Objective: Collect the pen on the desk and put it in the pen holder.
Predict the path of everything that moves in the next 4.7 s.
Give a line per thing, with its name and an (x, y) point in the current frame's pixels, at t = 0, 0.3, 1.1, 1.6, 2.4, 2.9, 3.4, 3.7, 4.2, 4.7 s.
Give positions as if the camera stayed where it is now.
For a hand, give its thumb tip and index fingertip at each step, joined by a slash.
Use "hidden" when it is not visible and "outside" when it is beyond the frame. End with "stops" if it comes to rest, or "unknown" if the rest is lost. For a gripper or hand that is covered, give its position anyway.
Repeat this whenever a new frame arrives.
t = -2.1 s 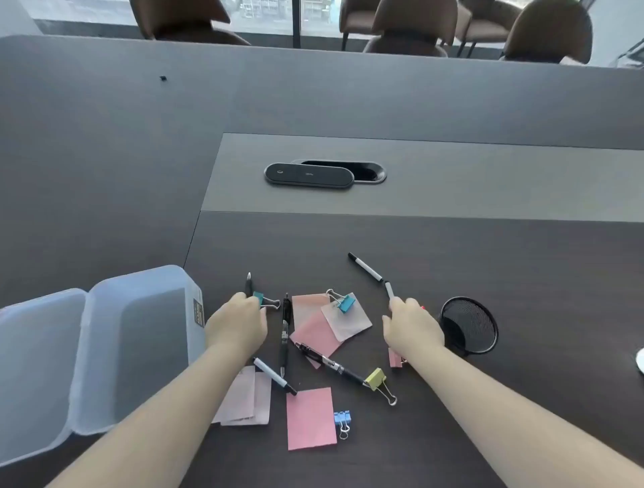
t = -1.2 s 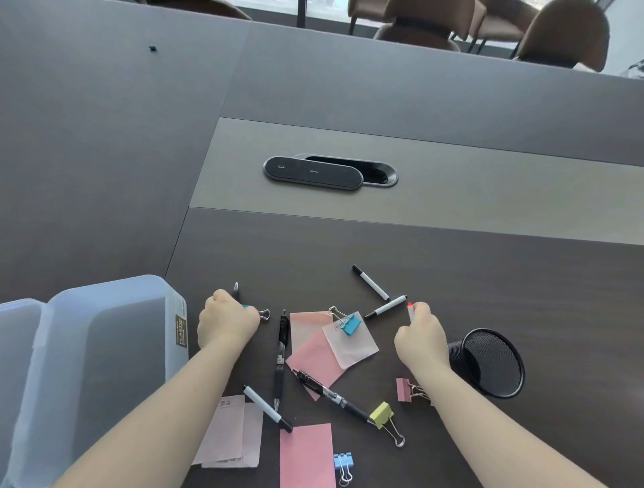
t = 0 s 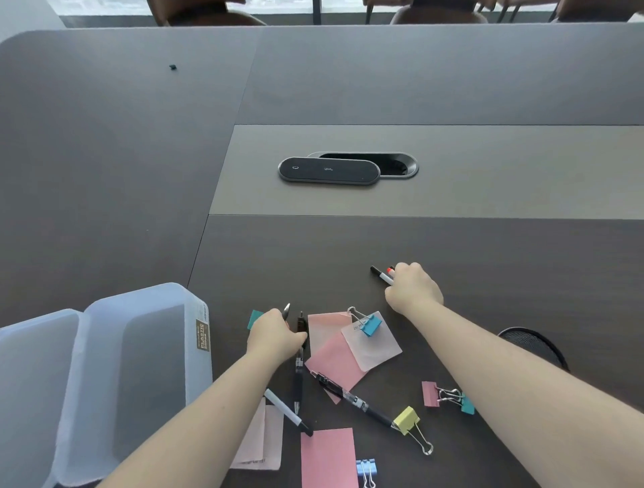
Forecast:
black pen with silver tip: (285, 313) (289, 303) (307, 324) (287, 351) (315, 281) (544, 257) (531, 302) (528, 319) hidden hidden
black click pen: (299, 364) (284, 378) (309, 333) (292, 353) (323, 287) (560, 268) (542, 313) (538, 326) hidden hidden
black gel pen with clear barrel: (353, 399) (353, 399) (353, 399) (339, 393) (444, 291) (590, 289) (569, 307) (561, 315) (534, 319) (534, 319)
white pen with black cap: (288, 412) (288, 412) (288, 412) (310, 397) (439, 380) (589, 360) hidden hidden hidden hidden
white pen with black cap: (385, 278) (399, 269) (411, 308) (358, 394) hidden hidden hidden hidden hidden hidden
white pen with red cap: (390, 272) (401, 277) (423, 309) (363, 386) (449, 315) (593, 317) (563, 333) (534, 387) (534, 368) (534, 350)
left hand: (299, 329)/(285, 329) (292, 310)/(285, 316) (307, 329)/(302, 344) (304, 367)/(290, 377) (337, 272)/(317, 303) (585, 254)/(553, 285) (563, 303)/(544, 317) (561, 316)/(538, 316) (488, 271)/(465, 252) (271, 316)/(269, 316)
right hand: (397, 285)/(398, 279) (406, 282)/(411, 287) (409, 309)/(429, 327) (353, 414)/(371, 405) (426, 285)/(433, 324) (567, 287)/(569, 322) (551, 318)/(552, 328) (551, 327)/(549, 314) (562, 317)/(559, 278) (423, 312)/(406, 298)

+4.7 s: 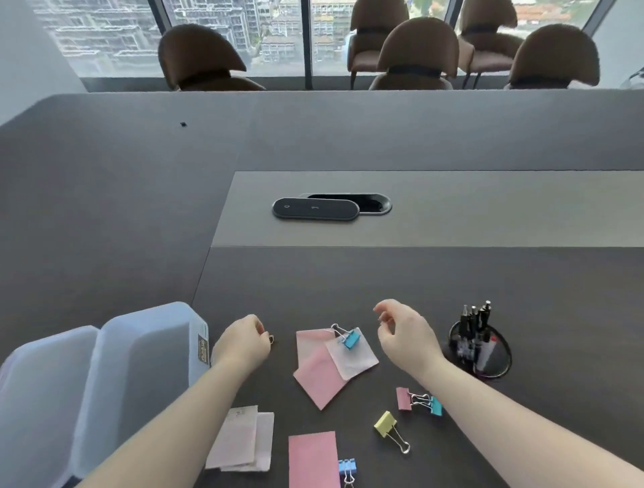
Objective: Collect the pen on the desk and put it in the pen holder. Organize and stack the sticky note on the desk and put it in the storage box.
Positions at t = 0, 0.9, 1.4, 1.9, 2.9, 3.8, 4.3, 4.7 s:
salmon sticky note: (312, 342) (312, 342) (296, 311) (296, 302) hidden hidden hidden hidden
pink sticky note: (321, 377) (325, 377) (311, 339) (303, 313) hidden hidden hidden hidden
pale pink sticky note: (351, 354) (346, 353) (346, 353) (322, 337) (307, 347) (250, 432) (258, 435) (262, 430)
pale pink sticky notes with writing: (241, 440) (241, 440) (241, 440) (241, 440) (241, 440) (241, 440) (264, 458) (269, 453)
bright pink sticky note: (313, 461) (313, 461) (313, 461) (313, 461) (313, 461) (313, 461) (316, 460) (327, 431)
left hand: (263, 330)/(261, 331) (324, 368)/(299, 350) (301, 333)/(307, 325) (310, 318)/(319, 323) (304, 350)/(303, 350) (234, 425)/(235, 426) (249, 446)/(226, 424) (250, 443)/(218, 429)
right hand: (388, 321)/(375, 310) (359, 358)/(369, 354) (368, 362)/(365, 354) (334, 349)/(332, 337) (326, 352)/(323, 348) (298, 451)/(312, 411) (307, 462)/(318, 424) (335, 411)/(326, 402)

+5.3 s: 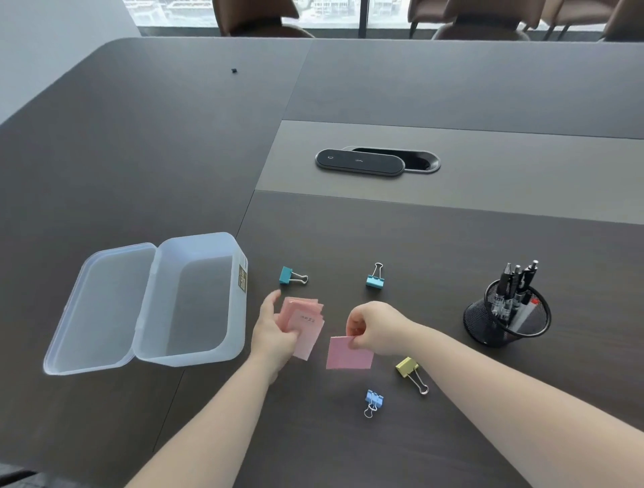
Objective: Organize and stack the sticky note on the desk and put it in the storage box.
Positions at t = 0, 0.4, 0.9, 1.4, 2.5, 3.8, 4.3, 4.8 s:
pale pink sticky note: (305, 325) (339, 293) (335, 297) (339, 298) (348, 296) hidden hidden hidden
pale pink sticky notes with writing: (305, 342) (325, 310) hidden hidden hidden hidden hidden hidden
bright pink sticky note: (349, 353) (347, 320) (346, 315) (344, 301) (349, 295) (206, 270) (206, 273) (211, 276)
left hand: (295, 329)/(282, 294) (326, 302)/(333, 293) (335, 313)/(336, 307) (333, 300)/(335, 299) (337, 282)/(348, 291) (184, 265)/(188, 265) (181, 264)/(187, 263) (211, 223)/(209, 231)
right hand: (351, 341)/(348, 337) (360, 306)/(357, 282) (359, 294)/(354, 293) (356, 314)/(355, 282) (355, 280)/(350, 292) (325, 246)/(320, 260) (300, 252)/(298, 262) (350, 256)/(349, 262)

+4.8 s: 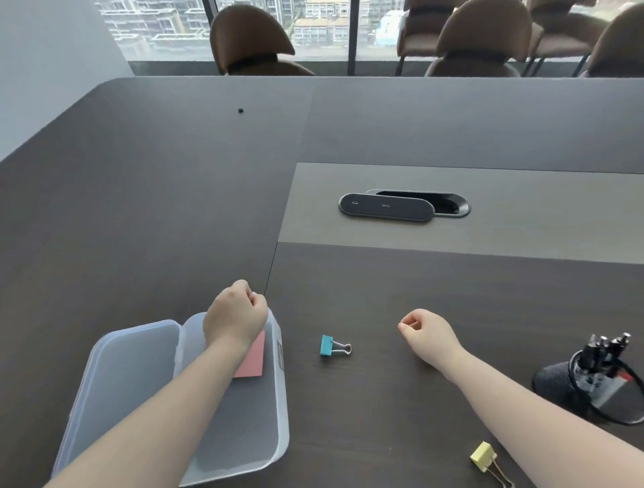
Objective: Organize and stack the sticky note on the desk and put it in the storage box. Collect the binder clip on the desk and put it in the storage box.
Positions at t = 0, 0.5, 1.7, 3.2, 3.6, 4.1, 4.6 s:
teal binder clip: (330, 346) (349, 347) hidden hidden hidden hidden hidden
yellow binder clip: (485, 458) (485, 458) (485, 458) (493, 456) (495, 454) (457, 408) hidden
pink binder clip: hidden hidden (523, 439) (513, 435) (510, 435) (504, 412) (370, 350)
teal binder clip: hidden hidden hidden (553, 471) (548, 469) (542, 465) (389, 396)
left hand: (247, 296)/(247, 306) (335, 345)/(343, 330) (443, 460)/(439, 440) (510, 454)/(475, 435) (501, 458)/(480, 436) (453, 418)/(448, 406) (274, 353)/(275, 353)
right hand: (403, 323)/(402, 329) (429, 355)/(431, 342) (529, 464)/(513, 414) (501, 426)/(486, 398) (510, 437)/(494, 423) (495, 410)/(482, 403) (363, 349)/(353, 338)

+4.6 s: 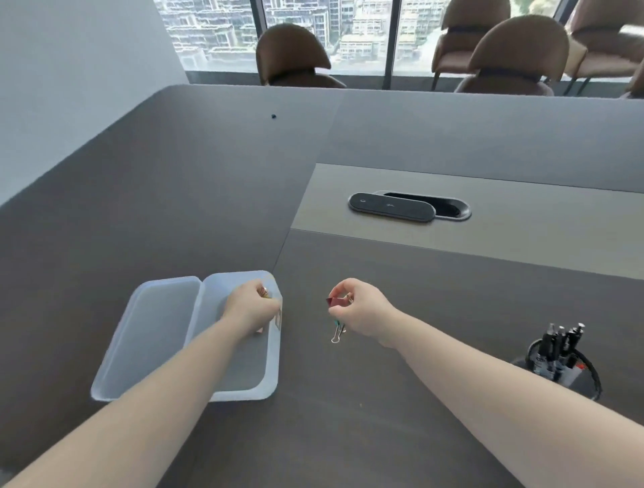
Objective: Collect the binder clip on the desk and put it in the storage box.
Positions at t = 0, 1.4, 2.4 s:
pink binder clip: (336, 301) (239, 333) (239, 333)
teal binder clip: (339, 328) (206, 333) (206, 333)
translucent storage box lid: (149, 335) (149, 335) (165, 308)
left hand: (265, 304)/(266, 303) (176, 301)/(177, 302) (131, 243)/(120, 271)
right hand: (336, 307)/(330, 299) (257, 303)/(256, 305) (290, 300)/(287, 308)

